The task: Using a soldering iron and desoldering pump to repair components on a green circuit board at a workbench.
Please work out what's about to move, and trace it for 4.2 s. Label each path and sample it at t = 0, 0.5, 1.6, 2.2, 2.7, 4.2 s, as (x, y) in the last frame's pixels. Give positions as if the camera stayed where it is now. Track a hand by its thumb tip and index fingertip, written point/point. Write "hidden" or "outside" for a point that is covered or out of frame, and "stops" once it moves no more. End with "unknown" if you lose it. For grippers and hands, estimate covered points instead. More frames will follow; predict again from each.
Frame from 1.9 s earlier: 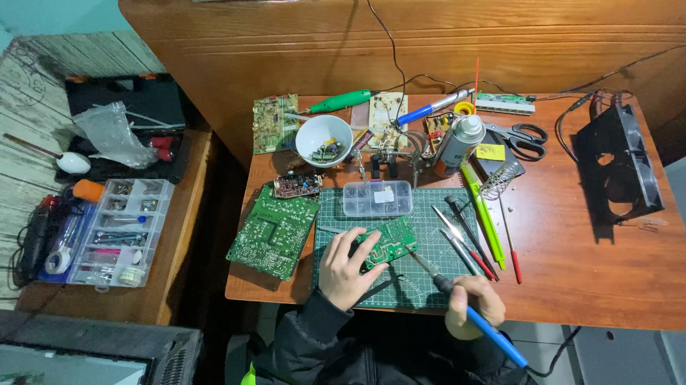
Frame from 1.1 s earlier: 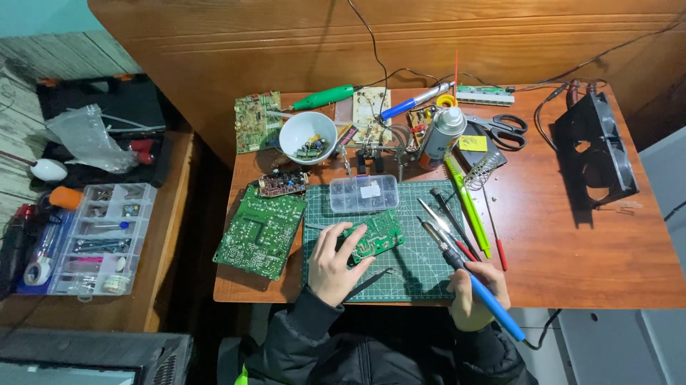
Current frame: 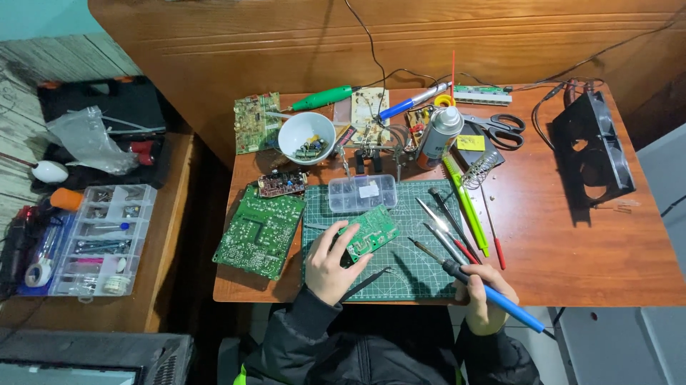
blue soldering iron with black cord: (478, 287) (493, 296) (457, 284) (452, 280) (449, 278) (441, 288)
right hand: (472, 278)/(461, 269) (490, 283)/(486, 290) (439, 266)/(441, 268) (436, 262)/(437, 263) (433, 261)/(436, 262) (421, 269)/(429, 274)

